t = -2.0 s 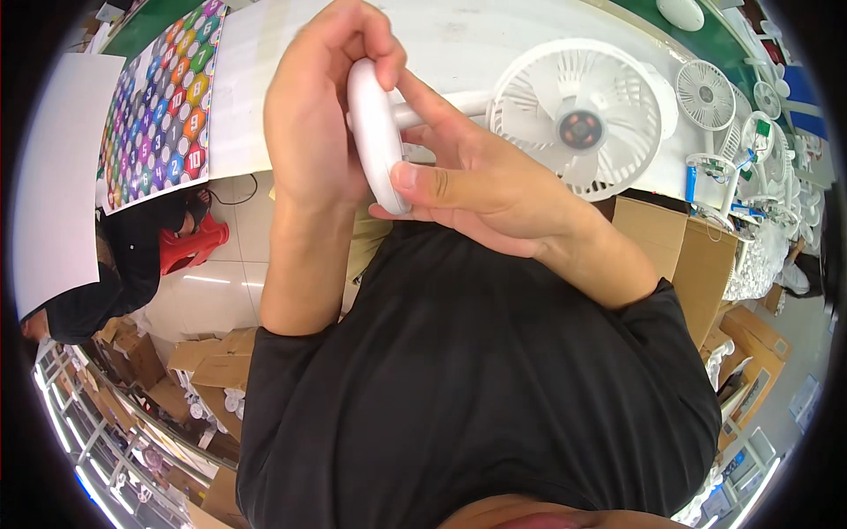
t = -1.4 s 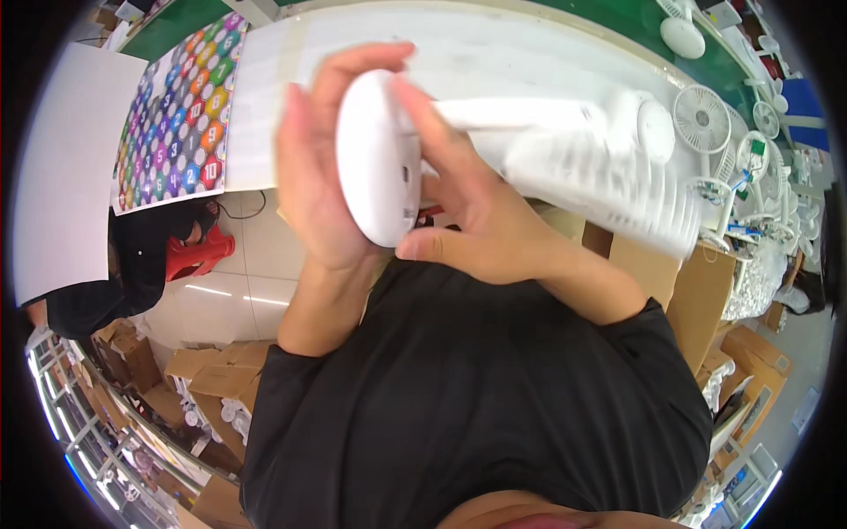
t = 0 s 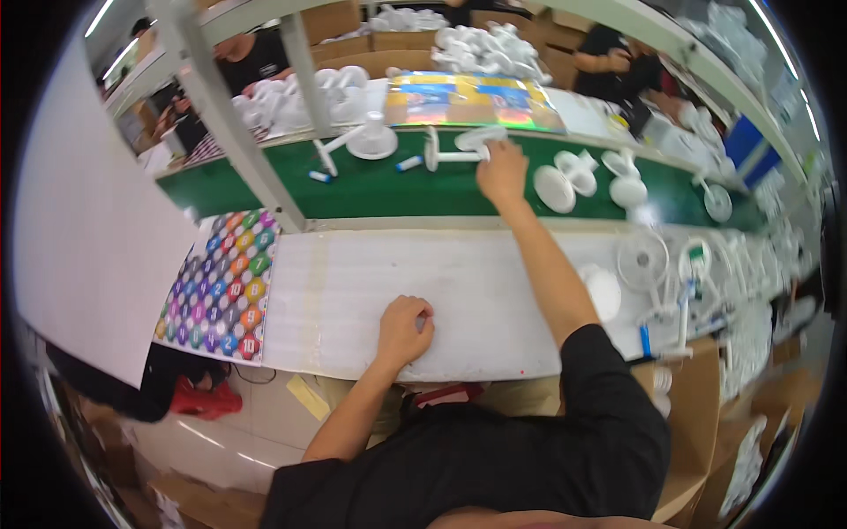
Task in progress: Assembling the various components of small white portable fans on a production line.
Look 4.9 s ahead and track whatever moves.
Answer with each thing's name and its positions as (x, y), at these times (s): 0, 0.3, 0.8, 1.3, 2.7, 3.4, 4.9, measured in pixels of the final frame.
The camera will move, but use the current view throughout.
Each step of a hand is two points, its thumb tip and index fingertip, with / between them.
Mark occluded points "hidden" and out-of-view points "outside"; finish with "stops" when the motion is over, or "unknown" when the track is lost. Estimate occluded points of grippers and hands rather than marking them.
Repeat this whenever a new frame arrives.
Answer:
white portable fan: (461, 149) (471, 144) (501, 243) (491, 317) (495, 297) (475, 302) (483, 317)
white oval base cover: (601, 292) (601, 292) (601, 292) (601, 292) (601, 292) (601, 292) (494, 358)
blue cylindrical battery: (409, 164) (411, 162) (516, 316) (522, 377) (502, 309) (464, 299) hidden
left hand: (426, 320)/(428, 315) (421, 323)/(425, 315) (413, 292)/(416, 275) (466, 325)/(467, 291) (470, 327)/(467, 304) (435, 300)/(436, 289) (462, 384)/(444, 336)
right hand: (488, 163)/(492, 144) (430, 155)/(438, 150) (520, 186)/(507, 203) (519, 302)/(512, 280) (526, 320)/(522, 304) (583, 278)/(590, 260) (512, 359)/(522, 322)

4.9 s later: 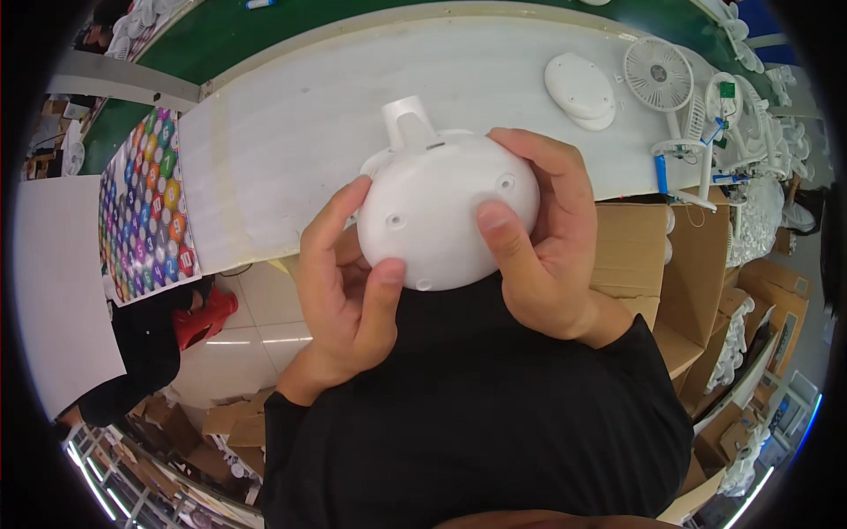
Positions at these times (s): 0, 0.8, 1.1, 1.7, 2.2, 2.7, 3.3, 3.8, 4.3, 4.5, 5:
white portable fan: (418, 138) (425, 171) (429, 170) (393, 120) (419, 109) (349, 54) (306, 112) (186, 187) (130, 210) hidden hidden
white oval base cover: (447, 217) (440, 254) (430, 288) (432, 235) (362, 180) (313, 142) stops
blue cylindrical battery: hidden hidden hidden hidden hidden (335, 133) (249, 202) (209, 242) hidden hidden hidden
left hand: (402, 265)/(359, 183) (418, 271)/(405, 213) (409, 283)/(409, 229) (421, 264)/(414, 208) (334, 164)/(337, 138) (259, 149)/(256, 138) (343, 165)/(268, 110) (165, 228)/(163, 214) (122, 259)/(128, 260) (113, 265)/(121, 276) (119, 251)/(111, 264)
right hand: (485, 211)/(497, 140) (452, 256)/(448, 207) (436, 282)/(436, 251) (441, 235)/(429, 195) (396, 154)/(347, 119) (361, 66)/(347, 14) (312, 100)/(286, 42) (160, 214)/(104, 199) (468, 129)/(438, 98) (515, 119)/(497, 92) (472, 153)/(452, 134)

